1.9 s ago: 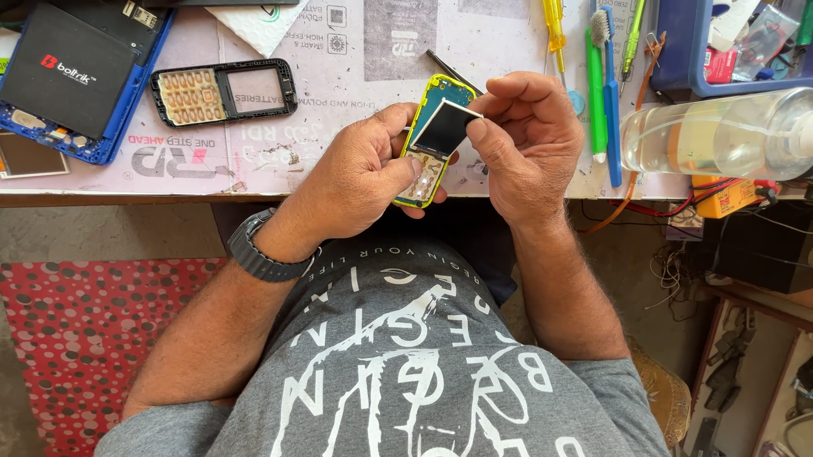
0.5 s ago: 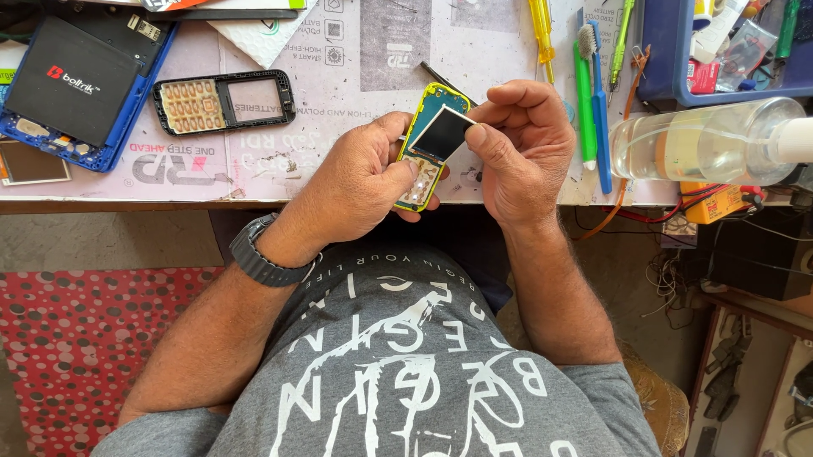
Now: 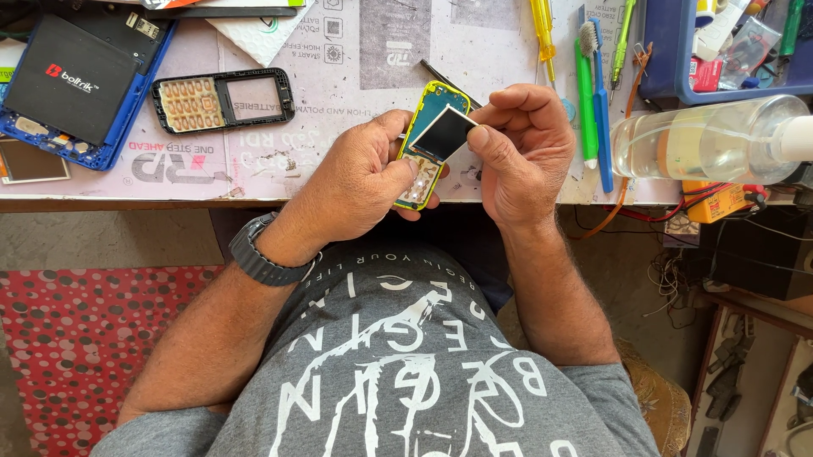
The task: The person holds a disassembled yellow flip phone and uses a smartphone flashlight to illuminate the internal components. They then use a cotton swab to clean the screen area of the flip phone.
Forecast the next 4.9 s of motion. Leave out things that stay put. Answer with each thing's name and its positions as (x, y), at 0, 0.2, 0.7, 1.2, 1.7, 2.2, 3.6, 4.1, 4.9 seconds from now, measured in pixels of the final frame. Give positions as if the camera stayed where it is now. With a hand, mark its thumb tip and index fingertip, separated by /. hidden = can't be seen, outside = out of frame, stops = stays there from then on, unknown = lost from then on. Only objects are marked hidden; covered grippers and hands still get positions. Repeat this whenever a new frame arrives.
disassembled yellow phone: (431, 146) (431, 147) (430, 147) (429, 146) (429, 147) (427, 145) (437, 167) (439, 171) (434, 160)
left hand: (416, 161)/(435, 148) (416, 160)/(437, 145) (418, 160)/(441, 143) (415, 162)/(440, 143) (417, 161)/(439, 144) (418, 160)/(439, 147) (419, 194)/(448, 146) stops
right hand: (476, 133)/(501, 99) (477, 134)/(501, 100) (474, 132)/(501, 95) (473, 128)/(500, 90) (475, 130)/(497, 93) (450, 175)/(475, 138) (451, 180)/(478, 105) (440, 182)/(461, 113) (438, 166)/(450, 102)

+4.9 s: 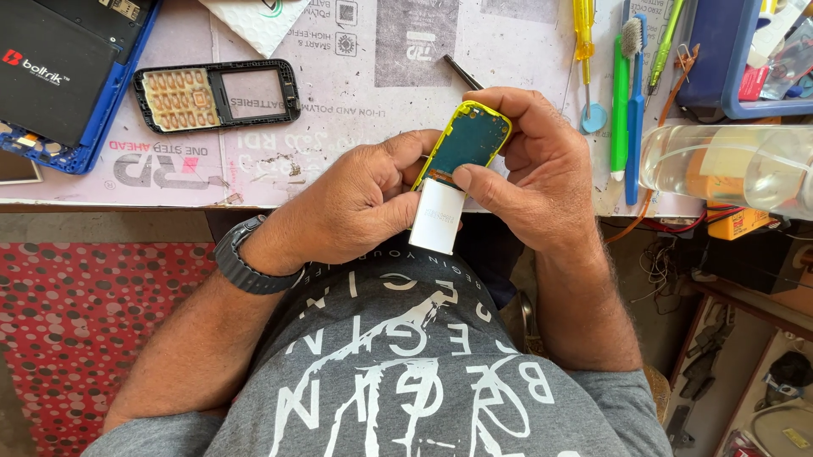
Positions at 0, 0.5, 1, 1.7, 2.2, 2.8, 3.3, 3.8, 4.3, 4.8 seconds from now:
disassembled yellow phone: (451, 165) (443, 157) (441, 149) (440, 158) (432, 174) (431, 162) (434, 153) (439, 154) (439, 154) (440, 164)
left hand: (431, 202)/(465, 147) (433, 169)/(462, 152) (426, 154)/(462, 144) (419, 171)/(456, 140) (419, 194)/(423, 95) (417, 189)/(427, 137) (428, 193)/(419, 140) (435, 192)/(430, 137) (431, 193)/(427, 134) (403, 162)/(419, 139)
right hand: (456, 173)/(472, 102) (434, 140)/(442, 96) (434, 133)/(433, 90) (459, 134)/(438, 93) (448, 154)/(438, 96) (470, 197)/(472, 180) (457, 186)/(449, 183) (463, 184)/(467, 186) (451, 194)/(438, 179) (455, 202)/(440, 186)

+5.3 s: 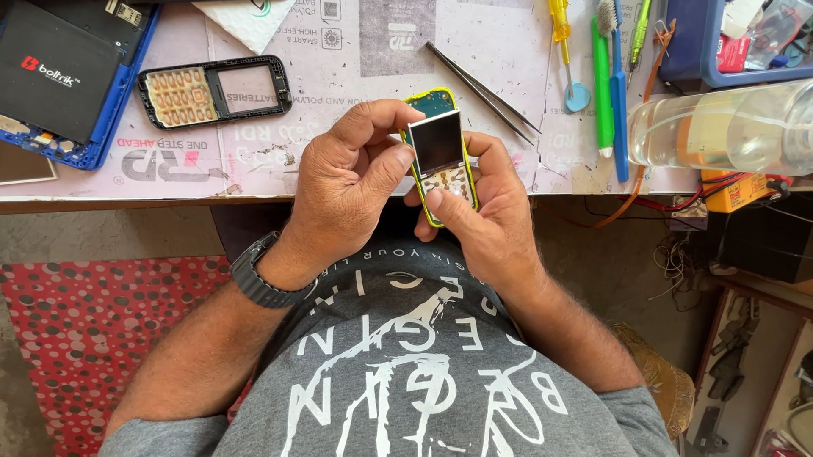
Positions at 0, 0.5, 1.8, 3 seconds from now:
disassembled yellow phone: (438, 157) (429, 146) (426, 136) (430, 143)
left hand: (408, 152)/(415, 120) (393, 133)/(411, 107) (407, 125)/(408, 92) (404, 198)/(439, 138)
right hand: (432, 191)/(439, 144) (413, 194)/(453, 107) (449, 147)/(456, 121) (453, 174)/(460, 148)

